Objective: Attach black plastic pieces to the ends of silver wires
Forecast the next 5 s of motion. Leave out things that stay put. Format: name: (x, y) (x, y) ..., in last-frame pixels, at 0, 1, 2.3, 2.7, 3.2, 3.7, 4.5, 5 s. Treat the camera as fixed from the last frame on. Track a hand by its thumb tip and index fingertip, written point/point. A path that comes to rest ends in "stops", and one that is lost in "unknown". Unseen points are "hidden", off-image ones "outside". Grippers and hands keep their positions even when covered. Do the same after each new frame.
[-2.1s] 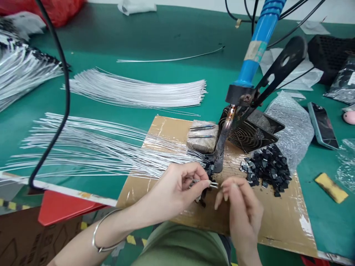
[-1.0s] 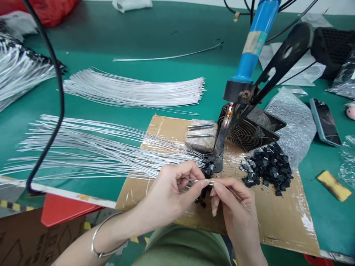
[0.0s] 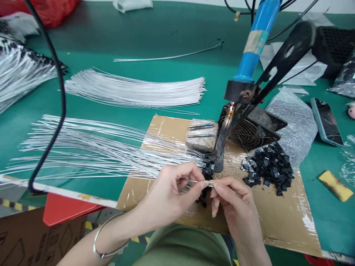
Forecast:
thin solder wire: (245, 202) (244, 203) (245, 204) (249, 201) (243, 205) (241, 206) (252, 210) (273, 232)
left hand: (207, 180)/(201, 191) (205, 177)/(204, 189) (205, 179)/(203, 188) (204, 180)/(203, 190) (204, 177)/(204, 186) (205, 178)/(203, 185) (206, 177)/(203, 183) (203, 175)/(204, 180)
right hand: (215, 184)/(211, 188) (217, 181)/(211, 183) (216, 183)/(212, 185) (215, 182)/(211, 188) (216, 181)/(211, 182) (214, 182)/(210, 183) (235, 182)/(217, 181) (247, 185)/(251, 183)

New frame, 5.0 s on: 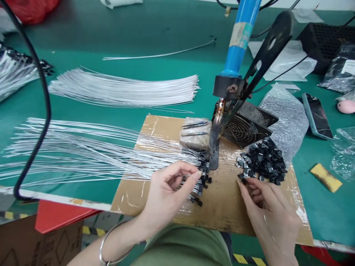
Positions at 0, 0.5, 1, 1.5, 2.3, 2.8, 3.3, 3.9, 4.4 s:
thin solder wire: (267, 225) (279, 218) (249, 200) (245, 201) (242, 203) (235, 195) (237, 209) (239, 200) (241, 196)
pair of silver wires: (186, 177) (187, 176) (186, 174) (186, 178) (190, 179) (190, 174) (189, 170) (190, 164) (191, 160)
small black plastic piece: (241, 177) (243, 179) (217, 177) (208, 177) (207, 180) (207, 173) (206, 167) (207, 163) (209, 158)
left hand: (197, 173)/(199, 179) (198, 173)/(200, 179) (199, 171)/(200, 176) (202, 176)/(201, 182) (205, 178)/(201, 186) (204, 173)/(201, 180) (204, 168)/(201, 175) (203, 163)/(201, 169) (204, 158)/(202, 163)
right hand: (242, 181)/(246, 179) (245, 178)/(245, 178) (218, 172)/(217, 173) (213, 173)/(212, 175) (210, 175)/(208, 179) (235, 180)/(228, 170) (224, 181)/(223, 193) (221, 175)/(222, 187) (221, 170)/(223, 183)

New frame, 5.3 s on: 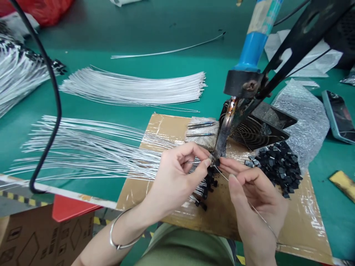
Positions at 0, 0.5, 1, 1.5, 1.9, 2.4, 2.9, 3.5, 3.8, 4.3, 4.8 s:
thin solder wire: (252, 208) (252, 208) (251, 208) (249, 209) (249, 210) (248, 209) (247, 210) (245, 211) (243, 211) (243, 212) (240, 212)
right hand: (228, 175)/(232, 189) (228, 175)/(231, 189) (227, 174)/(230, 188) (228, 174)/(230, 189) (227, 174)/(229, 188) (226, 176)/(227, 188) (226, 175)/(227, 187) (224, 176)/(226, 188) (223, 176)/(225, 187) (222, 177)/(223, 187) (221, 177)/(222, 185)

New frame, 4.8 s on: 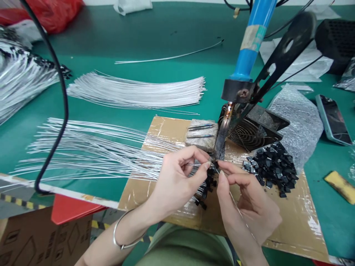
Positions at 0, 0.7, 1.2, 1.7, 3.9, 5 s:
thin solder wire: (237, 208) (237, 208) (238, 208) (237, 208) hidden (240, 220)
pair of silver wires: hidden hidden hidden hidden (99, 123) (185, 185)
left hand: (208, 164)/(207, 170) (208, 164)/(207, 170) (208, 165)/(208, 171) (207, 165)/(208, 171) (169, 160)/(163, 167) (195, 187)/(193, 196)
right hand: (220, 176)/(220, 183) (220, 175)/(220, 182) (222, 174)/(220, 181) (221, 173)/(220, 180) (310, 194)/(295, 200) (214, 192)/(213, 197)

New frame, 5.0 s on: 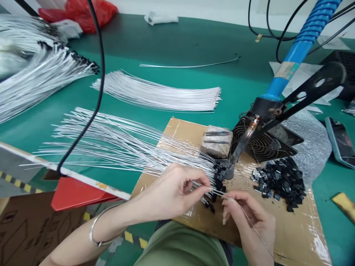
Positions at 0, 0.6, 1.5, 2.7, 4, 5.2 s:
thin solder wire: (252, 225) (258, 228) (249, 219) (257, 217) (259, 214) (256, 212)
pair of silver wires: (199, 185) (218, 190) (213, 193) (210, 186) stops
left hand: (209, 188)/(206, 197) (208, 187)/(212, 188) (221, 195)/(221, 207) (226, 186)/(220, 197) (224, 186)/(221, 196) (225, 185)/(219, 193)
right hand: (227, 195)/(225, 200) (225, 193)/(225, 208) (231, 197)/(228, 213) (232, 192)/(225, 191) (232, 190)/(225, 192) (230, 189)/(225, 190)

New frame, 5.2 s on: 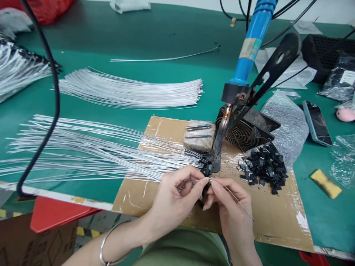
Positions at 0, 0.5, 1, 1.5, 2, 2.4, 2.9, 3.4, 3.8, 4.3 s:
thin solder wire: (240, 202) (242, 201) (238, 207) (270, 220) (270, 209) (248, 206) (245, 207) (239, 197) (241, 212) (245, 205)
pair of silver wires: (193, 182) (193, 181) (192, 182) (191, 180) (192, 180) (193, 181) (194, 182) (195, 177) (193, 173) (194, 166)
small black plastic piece: hidden hidden hidden (241, 175) (233, 183) (212, 182) (211, 183) (211, 178) (211, 170) (211, 165)
left hand: (209, 180)/(204, 189) (208, 180)/(205, 188) (205, 177)/(204, 188) (204, 178)/(205, 182) (205, 177)/(203, 181) (210, 182)/(206, 187) (211, 183)/(207, 188) (210, 176)/(207, 182) (209, 172)/(206, 177) (209, 164)/(205, 168)
right hand: (214, 183)/(210, 185) (214, 182)/(210, 186) (216, 181)/(208, 181) (243, 176)/(244, 177) (235, 179)/(237, 181) (216, 179)/(214, 179) (215, 178)/(213, 180) (239, 182)/(226, 170) (226, 188)/(226, 199) (224, 178)/(225, 190)

